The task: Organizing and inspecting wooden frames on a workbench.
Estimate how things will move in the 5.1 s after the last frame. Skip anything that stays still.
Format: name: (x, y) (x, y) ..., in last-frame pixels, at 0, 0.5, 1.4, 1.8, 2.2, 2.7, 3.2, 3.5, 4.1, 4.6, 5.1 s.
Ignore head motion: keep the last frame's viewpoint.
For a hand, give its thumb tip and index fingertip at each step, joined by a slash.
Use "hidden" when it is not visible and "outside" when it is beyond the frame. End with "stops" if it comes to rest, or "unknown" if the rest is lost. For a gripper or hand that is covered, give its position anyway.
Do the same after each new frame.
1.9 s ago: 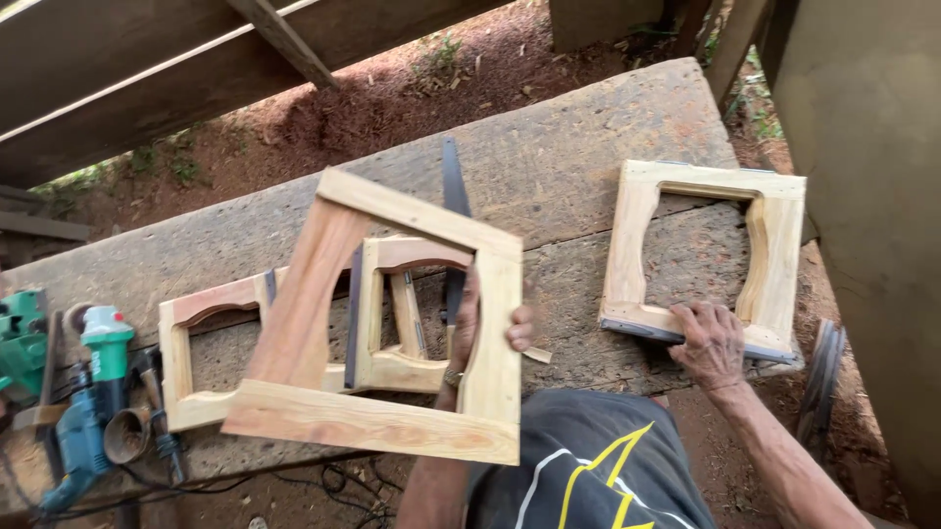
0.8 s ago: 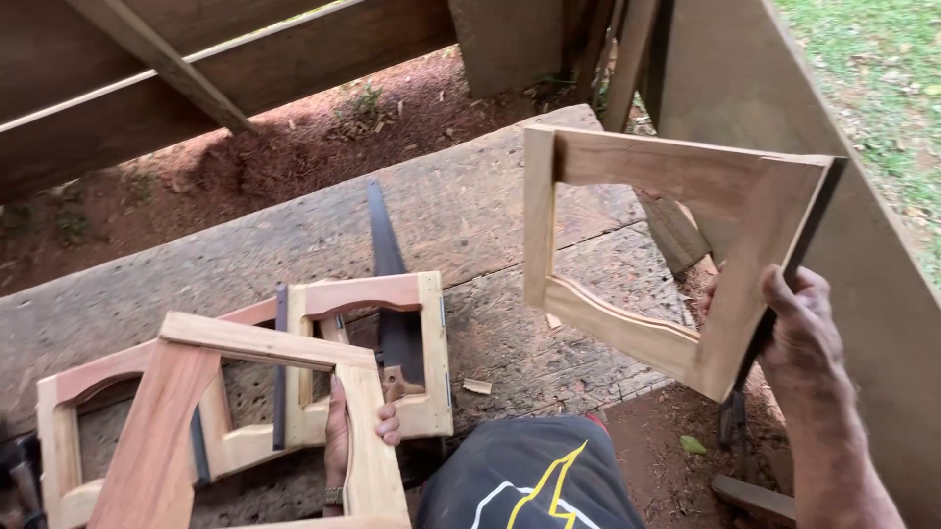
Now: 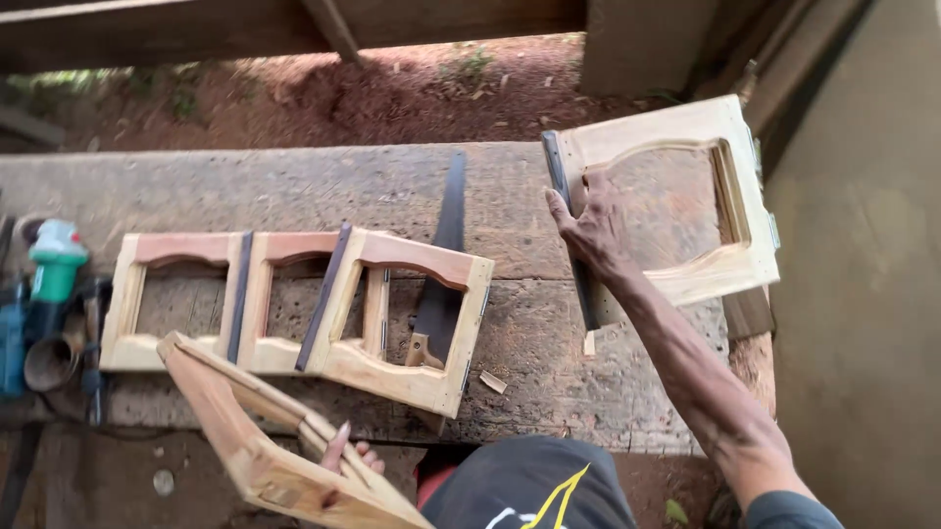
hinged wooden frame with reddish rail: (287, 448) outside (498, 337) (550, 362) (566, 374) (593, 376) (593, 369) (590, 365) (566, 360) (560, 356) (560, 355)
stacked pale wooden frames with dark strip: (665, 209) (632, 216) (615, 207) stops
left hand: (346, 424)/(360, 447) outside (353, 390)/(360, 383) (431, 391)/(439, 376) (447, 407)/(459, 386) (373, 396)/(372, 410) (368, 371)/(376, 383) (368, 369)/(376, 383) (363, 369)/(372, 383) stops
right hand: (550, 195)/(582, 176) (532, 199)/(567, 183) (549, 367)/(563, 358) (598, 383)/(617, 372) (610, 380)/(652, 379) (625, 389)/(661, 388) (628, 384)/(664, 382) (624, 376)/(660, 369) (612, 362)/(656, 360) (608, 359)/(649, 363) (607, 363)/(649, 367)

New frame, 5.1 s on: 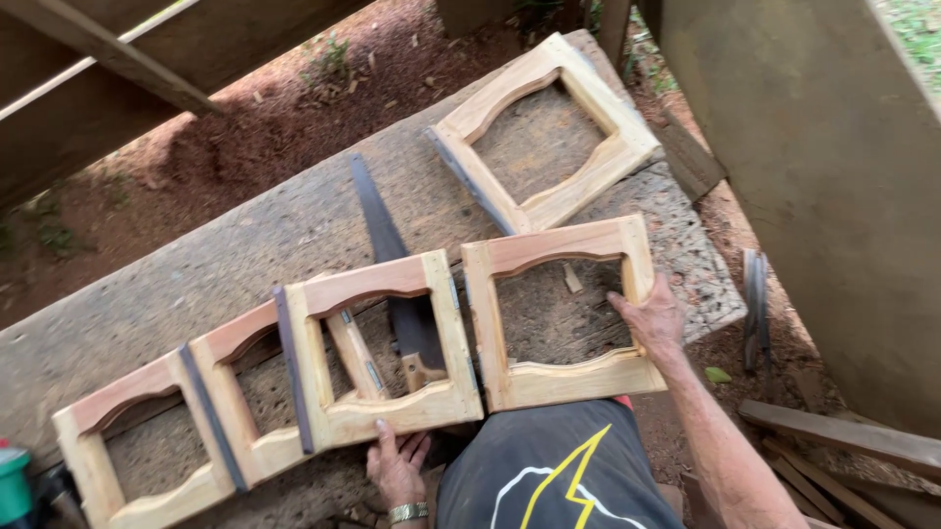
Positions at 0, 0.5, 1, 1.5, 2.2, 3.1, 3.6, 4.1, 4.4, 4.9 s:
hinged wooden frame with reddish rail: (562, 312) (575, 317) (587, 320) (585, 321) (586, 321) (588, 323) (587, 323) (598, 324) (591, 327) (598, 316)
wooden frame with purple edge strip: (379, 351) (387, 346) (395, 349) (395, 350) (398, 348) (399, 350) (402, 350) (407, 354) (407, 355) (407, 347)
left hand: (379, 426)/(392, 430) (385, 422)/(399, 428) (392, 422)/(405, 424) (394, 422)/(406, 426) (395, 423)/(406, 427) (389, 428)/(408, 432) (371, 447)/(407, 431) (369, 446)/(396, 435) (383, 434)/(394, 437) (362, 413)/(348, 439)
right hand: (608, 298)/(647, 282) (619, 302)/(660, 286) (632, 306)/(672, 290) (631, 307)/(668, 291) (632, 308)/(670, 293) (633, 310)/(671, 292) (633, 311)/(672, 297) (647, 314)/(678, 317) (643, 313)/(666, 319) (643, 303)/(688, 292)

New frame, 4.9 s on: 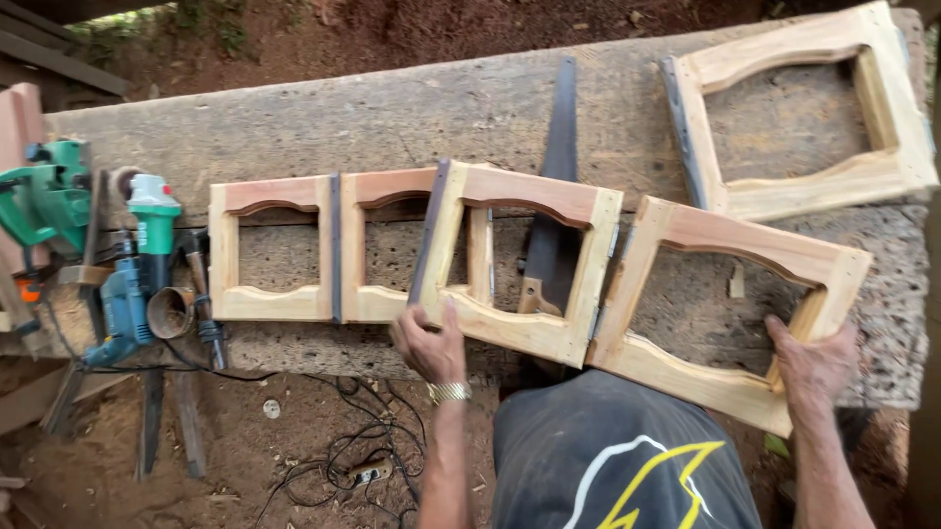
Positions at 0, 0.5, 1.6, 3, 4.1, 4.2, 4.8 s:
hinged wooden frame with reddish rail: (723, 312) (724, 289) stops
wooden frame with purple edge strip: (515, 262) (516, 260) (340, 282) (484, 292) (440, 318) (455, 313) (477, 284)
left hand: (445, 303)/(425, 321) (457, 251)/(416, 245) (451, 319)/(473, 302) (430, 341)/(406, 333) (388, 365)/(369, 349) (389, 350)/(374, 333) (376, 266)/(357, 244)
right hand: (767, 319)/(824, 328) (774, 317)/(821, 319) (629, 320)/(655, 298) (662, 305)/(642, 292) (353, 381)/(381, 330) (364, 358)/(396, 321) (388, 281)/(423, 271)

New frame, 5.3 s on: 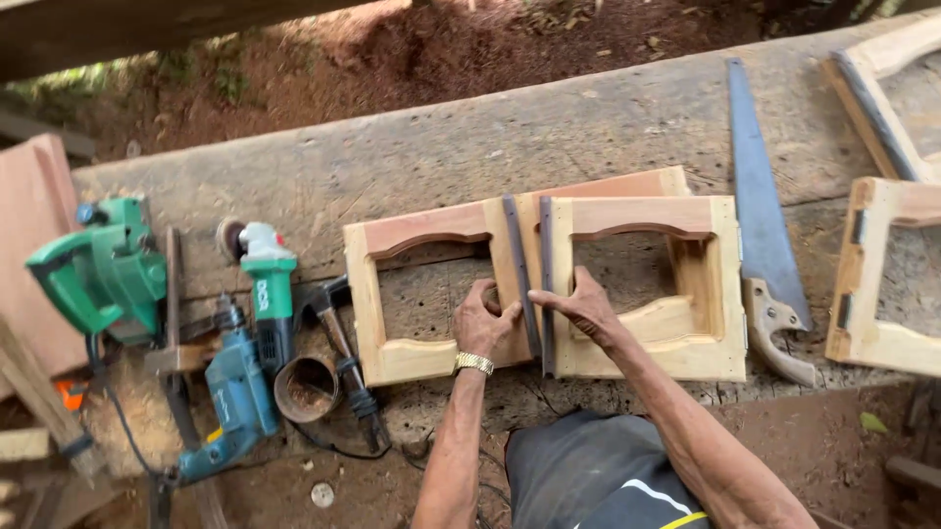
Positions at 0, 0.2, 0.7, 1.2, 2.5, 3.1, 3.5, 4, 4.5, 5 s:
wooden frame with purple edge strip: (644, 288) (642, 285) (655, 297) (648, 300) (867, 237) (854, 229) (669, 278) (672, 267) (673, 273) (714, 258)
wooden frame with dark grey edge strip: (606, 267) (606, 267) (606, 267) (617, 278) (813, 244) (810, 229) (639, 270) (608, 250) (608, 250) (618, 245)
small wooden frame with pink rail: (437, 291) (428, 297) (387, 293) (293, 327) (517, 218) (437, 263) (435, 263) (446, 268) (450, 252) (452, 251)
left hand: (518, 307)/(494, 283) (520, 307)/(497, 285) (450, 327)/(426, 293) (173, 375)/(239, 331) (618, 257)/(578, 205) (543, 288)/(495, 244) (523, 279)/(507, 271) (541, 292)/(513, 282) (583, 254)/(532, 215) (550, 245)/(514, 214)
right hand: (533, 297)/(565, 287) (541, 292)/(561, 278) (555, 301)/(560, 285) (547, 313)/(564, 296) (850, 245)/(800, 235) (767, 283)/(760, 263) (572, 295)/(584, 262) (586, 265)/(604, 255) (582, 273)/(597, 247) (606, 289)/(635, 245)

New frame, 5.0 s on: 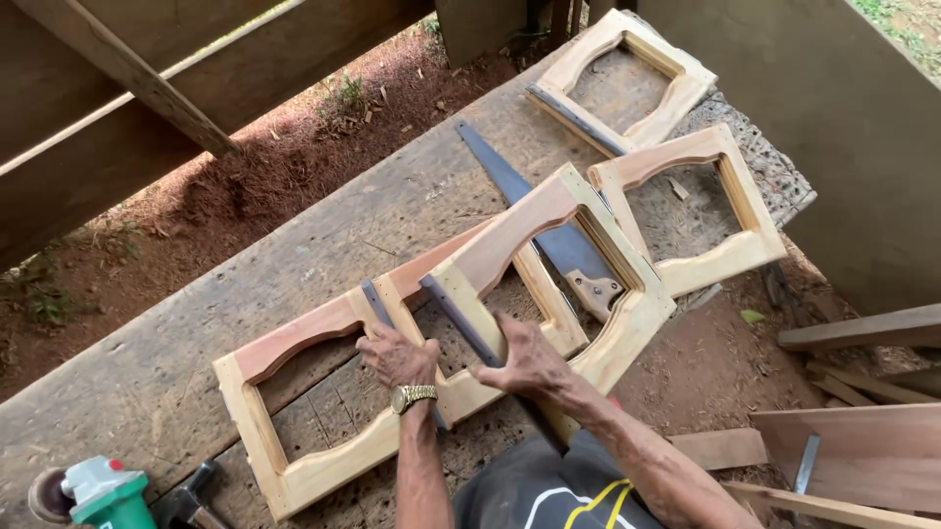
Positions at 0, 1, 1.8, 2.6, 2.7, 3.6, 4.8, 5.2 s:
hinged wooden frame with reddish rail: (685, 210) (685, 210) (685, 210) (669, 222) (659, 225) (516, 337) (430, 376) (473, 384)
wooden frame with purple edge strip: (547, 301) (695, 265) (478, 343) (754, 223) (756, 223) (763, 263) (771, 244) (788, 229)
wooden frame with dark grey edge strip: (473, 320) (405, 286) (432, 225) stops
small wooden frame with pink rail: (321, 400) (255, 397) (314, 359) stops
left hand: (425, 341)/(378, 329) (370, 325)/(314, 310) (478, 428)/(446, 397) (656, 230)/(612, 228) (633, 249)/(588, 235) (626, 355)/(624, 336) (453, 430)/(432, 417) (462, 441)/(420, 446)
right hand: (474, 370)/(484, 317) (867, 278)/(743, 237) (592, 293)/(586, 277) (792, 251)/(818, 251) (796, 256)/(824, 260) (702, 326)/(682, 326) (691, 344)/(687, 342) (703, 312)/(690, 312)

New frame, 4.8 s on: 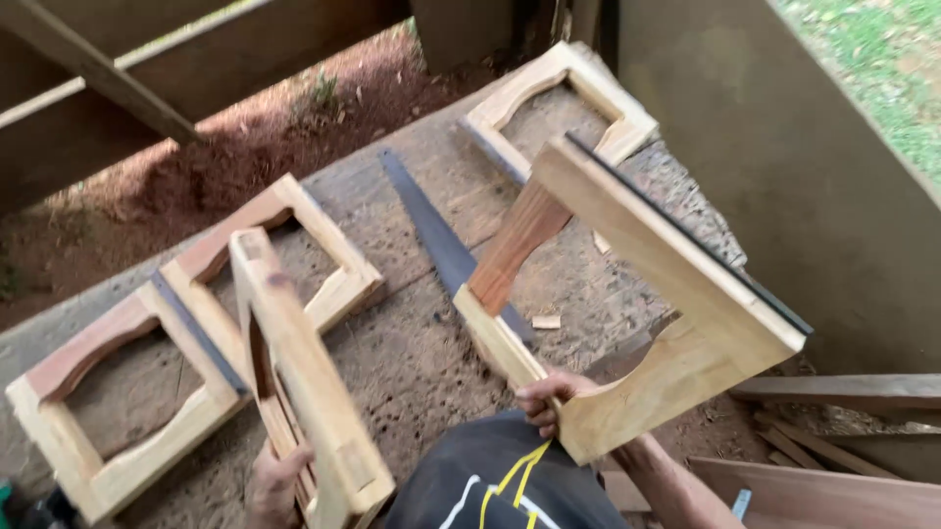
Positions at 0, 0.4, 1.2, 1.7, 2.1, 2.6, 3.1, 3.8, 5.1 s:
hinged wooden frame with reddish rail: (306, 389) (350, 401) (360, 432) (365, 424) (345, 429) (331, 443) (322, 444) (318, 469) (327, 479)
wooden frame with purple edge strip: (617, 301) (633, 288) (618, 259) (585, 285) (529, 302) (468, 381) (445, 383) (452, 381) (475, 357)
left hand: (311, 443)/(304, 426) (317, 454)/(288, 452) (322, 478)/(292, 471) (316, 474)/(282, 469) (305, 481)/(256, 482) (282, 487)/(238, 486) (263, 487)/(239, 494) (400, 441)/(380, 455) (424, 467)/(361, 445)
right hand: (521, 392)/(528, 388) (539, 362)/(538, 358) (544, 321)/(532, 369) (510, 369)/(520, 375) (487, 364)/(502, 375) (495, 362)/(516, 362) (479, 357)/(506, 356) (491, 348)/(522, 332) (517, 333)/(540, 317)

